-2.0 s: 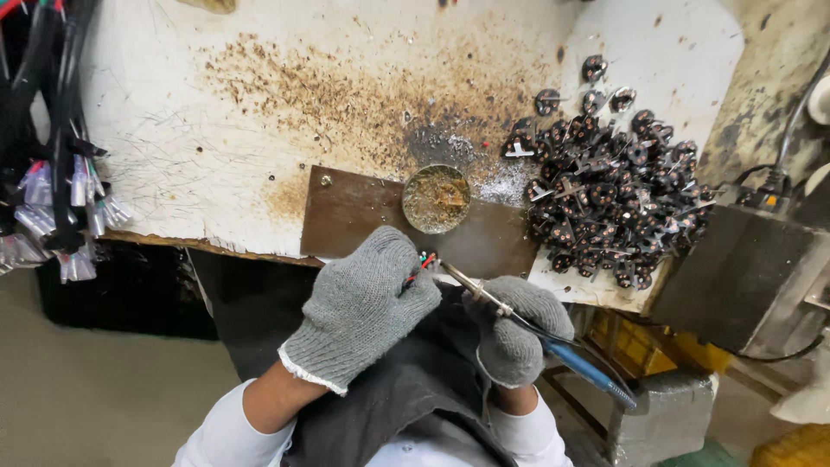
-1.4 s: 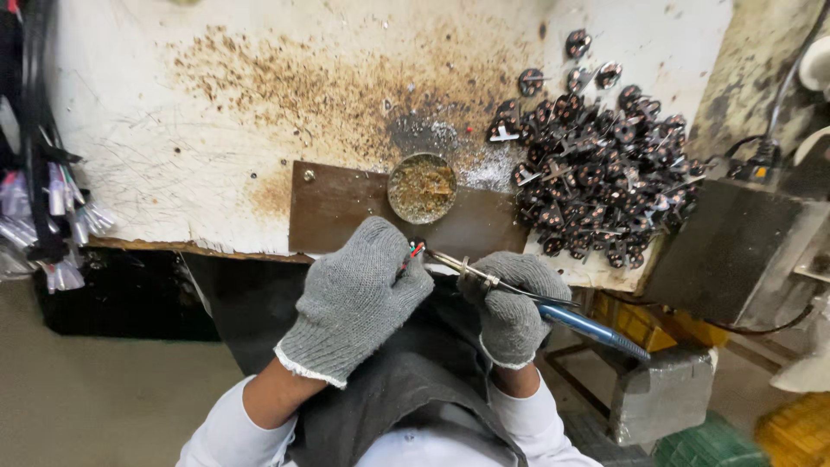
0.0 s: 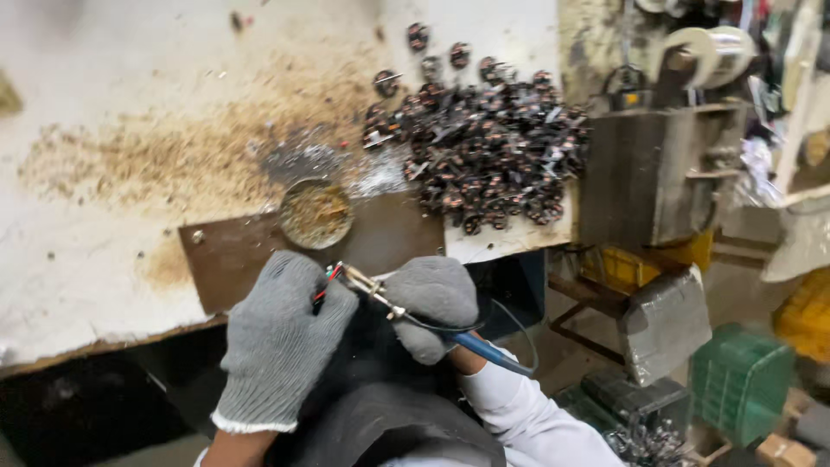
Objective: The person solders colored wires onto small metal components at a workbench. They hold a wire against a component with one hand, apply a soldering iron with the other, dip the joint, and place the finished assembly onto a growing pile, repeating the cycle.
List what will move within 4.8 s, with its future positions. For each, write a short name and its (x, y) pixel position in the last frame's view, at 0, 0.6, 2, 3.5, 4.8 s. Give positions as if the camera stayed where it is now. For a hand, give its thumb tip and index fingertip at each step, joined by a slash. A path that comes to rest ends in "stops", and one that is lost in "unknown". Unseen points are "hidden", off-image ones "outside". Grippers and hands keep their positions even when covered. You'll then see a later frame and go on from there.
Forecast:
blue-handled soldering iron: (441, 331) (438, 319) (398, 271) (375, 300) (411, 273)
black cable with colored wires: (324, 287) (322, 280) hidden (297, 278) hidden
small round metal component: (336, 270) (332, 264) hidden (306, 260) hidden
left hand: (341, 288)/(316, 295) (339, 278)/(312, 287) (357, 272)/(338, 273) (315, 266)/(289, 271) outside
right hand: (388, 324)/(389, 301) (393, 312)/(390, 291) (377, 212)/(368, 201) (369, 281)/(361, 254) (387, 261)/(415, 242)

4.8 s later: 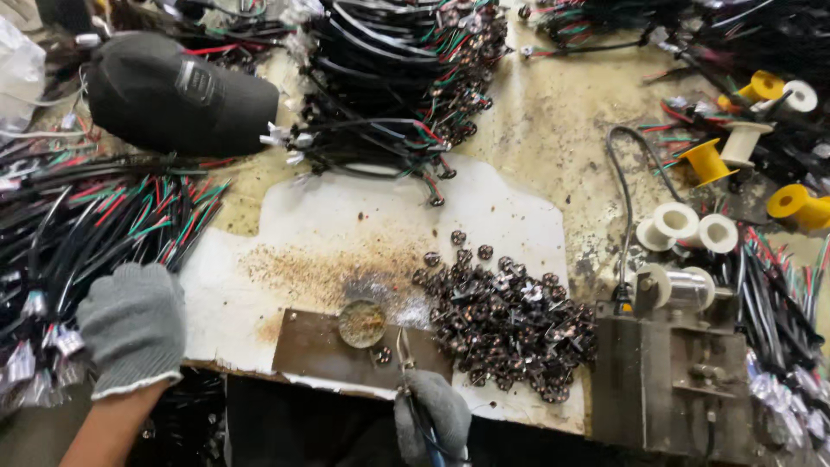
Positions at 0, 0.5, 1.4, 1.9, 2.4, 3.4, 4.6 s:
blue-handled soldering iron: (415, 405) (443, 407) (432, 437) outside (440, 443) (462, 407) (451, 454)
black cable with colored wires: hidden (155, 212) (359, 428) (361, 419) (375, 430) (271, 396) (261, 407)
small round metal component: (381, 355) (381, 355) (381, 355) (381, 355) (381, 355) (381, 355) (364, 383)
left hand: (170, 277)/(152, 295) (159, 268)/(166, 258) (352, 437)/(365, 432) (359, 428)/(369, 426) (364, 435)/(370, 432) (363, 356)/(357, 358) (357, 401)/(349, 394)
right hand: (402, 390)/(423, 379) (430, 374)/(442, 341) (416, 408)/(417, 409) (377, 452)/(398, 418) (395, 440)/(425, 393) (425, 387)/(466, 363) (415, 430)/(421, 423)

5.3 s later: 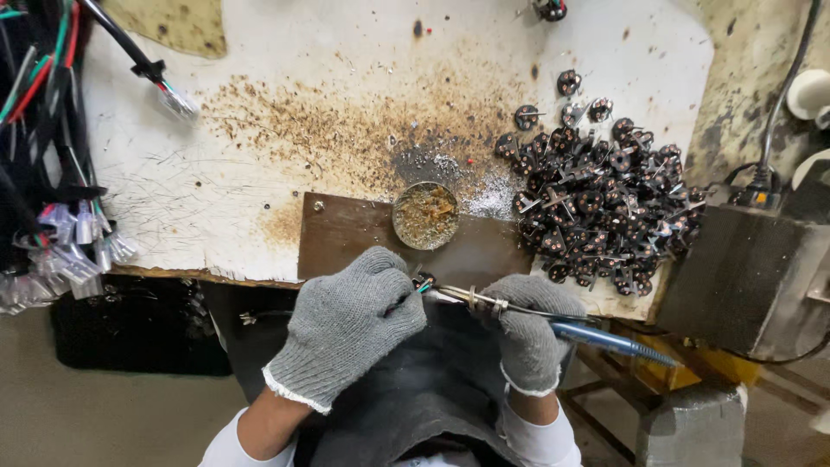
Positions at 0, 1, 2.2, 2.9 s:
blue-handled soldering iron: (551, 324) (538, 356) (528, 353) (525, 317)
black cable with colored wires: (288, 313) (291, 307) (288, 312) (253, 327)
small round metal component: (423, 280) (424, 282) (426, 276) (395, 273)
left hand: (422, 305)/(404, 294) (423, 312)/(404, 303) (426, 300)/(405, 294) (389, 289)/(370, 293)
right hand: (486, 304)/(485, 305) (481, 321)/(482, 312) (480, 334)/(476, 308) (535, 297)/(568, 272)

